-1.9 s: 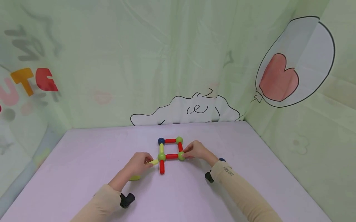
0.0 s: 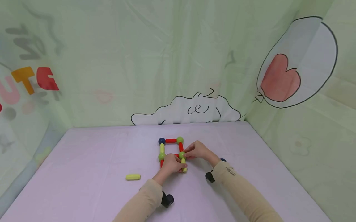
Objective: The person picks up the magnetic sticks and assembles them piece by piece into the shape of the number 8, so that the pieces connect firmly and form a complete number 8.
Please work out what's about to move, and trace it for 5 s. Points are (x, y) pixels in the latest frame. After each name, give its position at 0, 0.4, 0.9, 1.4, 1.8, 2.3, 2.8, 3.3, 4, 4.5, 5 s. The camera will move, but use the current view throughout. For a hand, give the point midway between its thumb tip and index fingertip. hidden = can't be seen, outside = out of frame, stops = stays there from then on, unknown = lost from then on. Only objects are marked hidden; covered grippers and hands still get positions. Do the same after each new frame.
left hand: (193, 165) (193, 165) (193, 165) (180, 153) (173, 154) stops
right hand: (192, 153) (192, 153) (192, 153) (192, 154) (192, 154) (192, 154) (196, 152) (210, 151) (221, 156) (220, 156) (214, 158)

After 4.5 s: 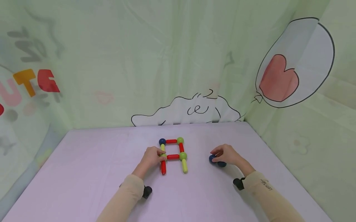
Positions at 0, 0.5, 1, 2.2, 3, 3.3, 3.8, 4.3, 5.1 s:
dark blue magnetic ball: (212, 159) (206, 160) (198, 168) (170, 181) (164, 177) stops
right hand: (220, 156) (214, 158) (206, 166) (178, 178) (172, 175) (171, 175) (175, 172) (186, 165) (221, 154)

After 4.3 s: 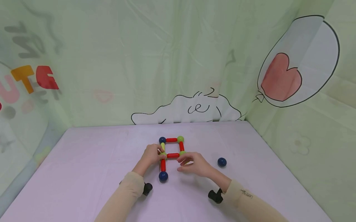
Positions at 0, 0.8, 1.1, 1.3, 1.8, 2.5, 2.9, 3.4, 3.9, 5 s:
dark blue magnetic ball: (222, 162) (222, 162) (222, 162) (222, 162) (217, 164) (202, 172) (195, 175) (188, 175) (187, 175) (187, 172)
right hand: (186, 165) (222, 154) (228, 154) (231, 157) (225, 161) (211, 168) (204, 172) (197, 173) (196, 173) (195, 171)

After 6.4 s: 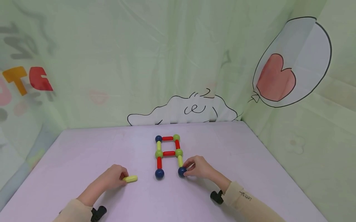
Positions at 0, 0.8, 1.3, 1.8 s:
yellow magnetic stick: (130, 179) (157, 168) (170, 171) (171, 172)
left hand: (136, 181) (163, 171) (176, 172) (176, 173)

